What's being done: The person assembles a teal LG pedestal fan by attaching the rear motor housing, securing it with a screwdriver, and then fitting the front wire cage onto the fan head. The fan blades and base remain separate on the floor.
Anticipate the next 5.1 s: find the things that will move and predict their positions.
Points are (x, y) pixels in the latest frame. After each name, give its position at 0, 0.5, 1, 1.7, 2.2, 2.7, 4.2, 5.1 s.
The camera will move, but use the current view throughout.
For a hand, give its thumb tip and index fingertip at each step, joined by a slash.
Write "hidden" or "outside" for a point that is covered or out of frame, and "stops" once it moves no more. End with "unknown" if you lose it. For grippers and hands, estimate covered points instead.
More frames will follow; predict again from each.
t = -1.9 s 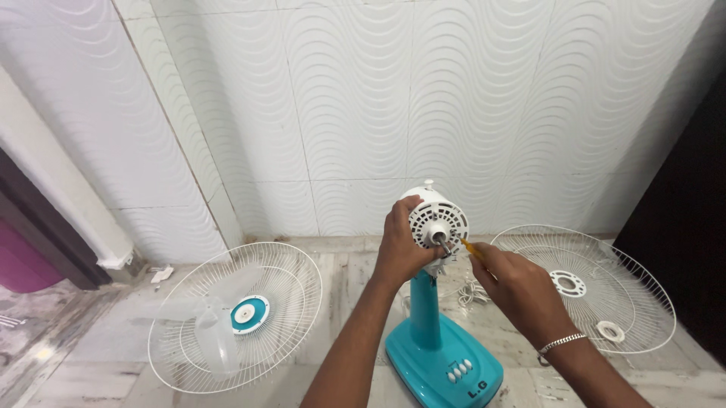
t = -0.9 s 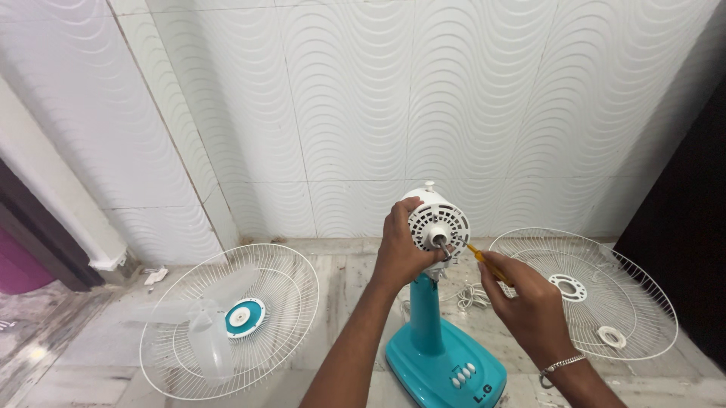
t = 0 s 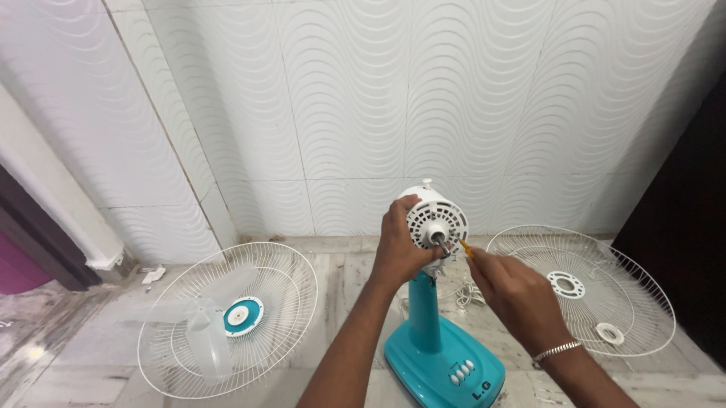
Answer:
yellow-handled screwdriver: (468, 252) (481, 257) (478, 252) (481, 246) (495, 247) (479, 252) (483, 247) (479, 254)
right hand: (470, 269)/(478, 256) (494, 254)/(482, 265) (479, 266)/(483, 248) (479, 249)/(483, 254) (496, 256)/(497, 249) (480, 265)/(483, 247) (484, 246)/(484, 255) (481, 268)/(482, 249)

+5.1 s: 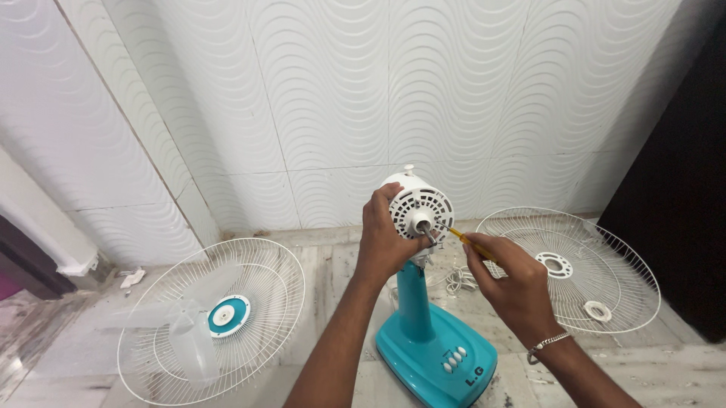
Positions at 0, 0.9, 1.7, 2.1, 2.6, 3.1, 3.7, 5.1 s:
right hand: (467, 254)/(468, 234) (464, 253)/(462, 236) (480, 235)/(469, 246) (473, 255)/(472, 237) (478, 259)/(462, 239) (477, 258)/(460, 236) (453, 251)/(456, 237) (466, 231)/(463, 232)

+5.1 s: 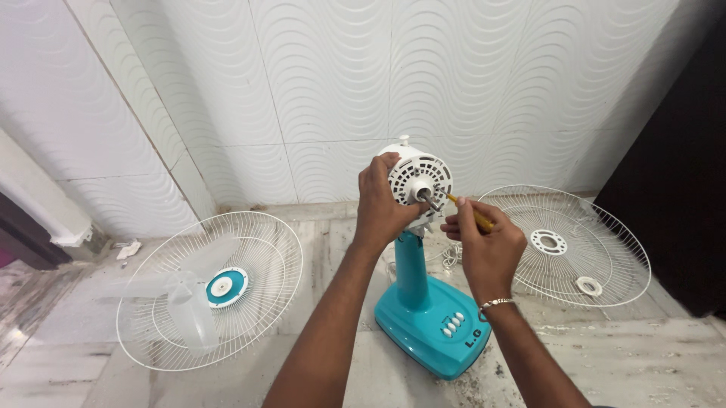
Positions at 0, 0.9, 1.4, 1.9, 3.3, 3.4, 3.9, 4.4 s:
yellow-handled screwdriver: (463, 205) (533, 310) (535, 287) (527, 292) (479, 208) (478, 208) (468, 209) (521, 248)
left hand: (430, 206)/(396, 158) (429, 207)/(396, 161) (427, 211)/(409, 154) (429, 211)/(412, 159) stops
right hand: (463, 199)/(460, 201) (530, 310)/(532, 299) (530, 290)/(537, 277) (525, 300)/(530, 292) (474, 214)/(475, 204) (474, 213)/(475, 207) (465, 206)/(463, 230) (521, 257)/(522, 252)

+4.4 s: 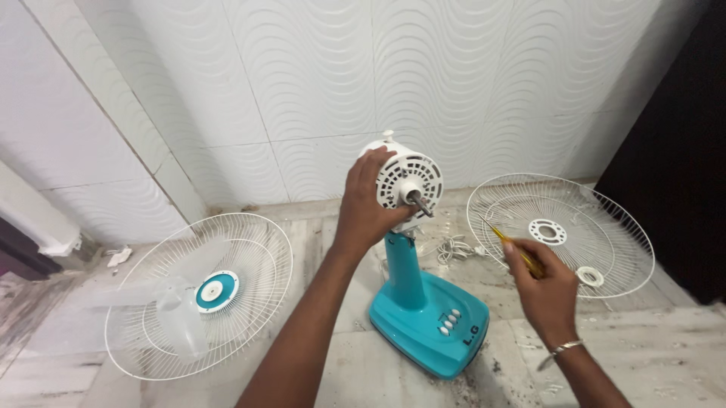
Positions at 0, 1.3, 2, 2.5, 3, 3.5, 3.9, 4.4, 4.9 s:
yellow-handled screwdriver: (509, 245) hidden (576, 352) stops
teal fan body with white motor: (403, 263) (404, 261) (400, 264) (398, 263) (405, 263) (416, 277) (424, 292) (427, 287) (431, 297)
left hand: (413, 208)/(390, 156) (417, 209)/(395, 155) (411, 211)/(393, 156) (411, 209)/(387, 147) (379, 198)/(333, 176) (345, 230)/(299, 230) (338, 277)/(298, 286) (345, 284)/(307, 279) (345, 344)/(303, 273)
right hand: (511, 254)/(512, 248) (544, 326)/(556, 322) (453, 318)/(479, 312) (454, 326)/(479, 303) (498, 284)/(516, 277) (507, 300)/(535, 270) (504, 295)/(532, 280) (490, 303)/(523, 280) (493, 304)/(521, 275)

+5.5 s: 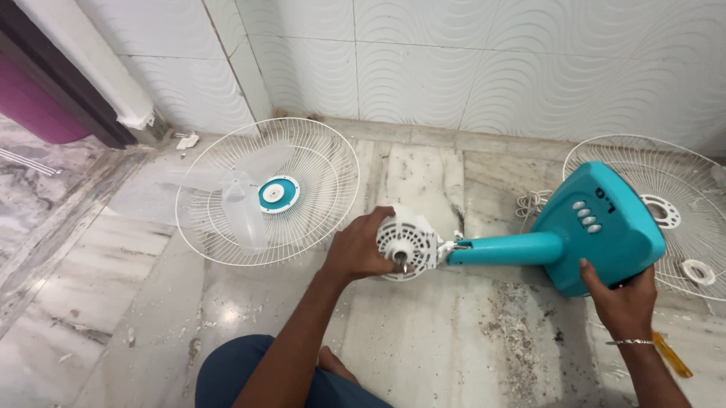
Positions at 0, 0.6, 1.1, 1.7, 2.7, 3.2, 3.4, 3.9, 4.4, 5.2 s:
teal fan body with white motor: (501, 249) (502, 233) (499, 231) stops
left hand: (403, 273)/(390, 214) (418, 254)/(376, 186) (415, 245)/(378, 187) (415, 254)/(369, 184) (431, 244)/(392, 196) (519, 291)/(505, 233) (532, 292)/(527, 240) (487, 257)/(507, 243) (554, 310)/(555, 258) (440, 285)/(442, 242)
right hand: (580, 263)/(623, 242) (575, 261)/(621, 247) (572, 261)/(616, 246) (639, 257)/(675, 250) (520, 271)/(524, 263) (532, 244)/(510, 229) (550, 241)/(505, 230) (477, 280)/(484, 236) (543, 256)/(512, 244) (554, 268)/(552, 253)

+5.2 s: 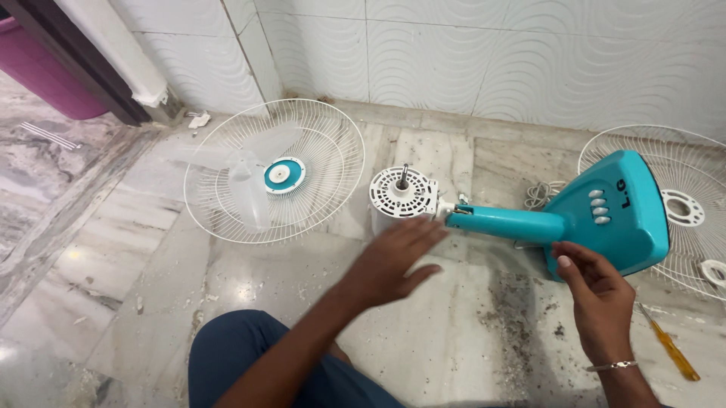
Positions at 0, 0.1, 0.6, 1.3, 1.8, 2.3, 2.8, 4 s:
white wire rear fan cage with open hub: (678, 207) (678, 207) (678, 207) (678, 207) (678, 207) (678, 207) (678, 207) outside
left hand: (442, 272)/(447, 229) (410, 255)/(415, 218) (380, 209)/(369, 180) (390, 216)/(387, 199) (431, 230)/(434, 209) (546, 250)/(551, 222) (689, 254)/(705, 194) (664, 259)/(692, 198)
right hand: (562, 262)/(561, 247) (561, 263)/(567, 250) (553, 289)/(548, 277) (546, 277)/(546, 266) (629, 266)/(630, 257) outside outside/(717, 287) outside

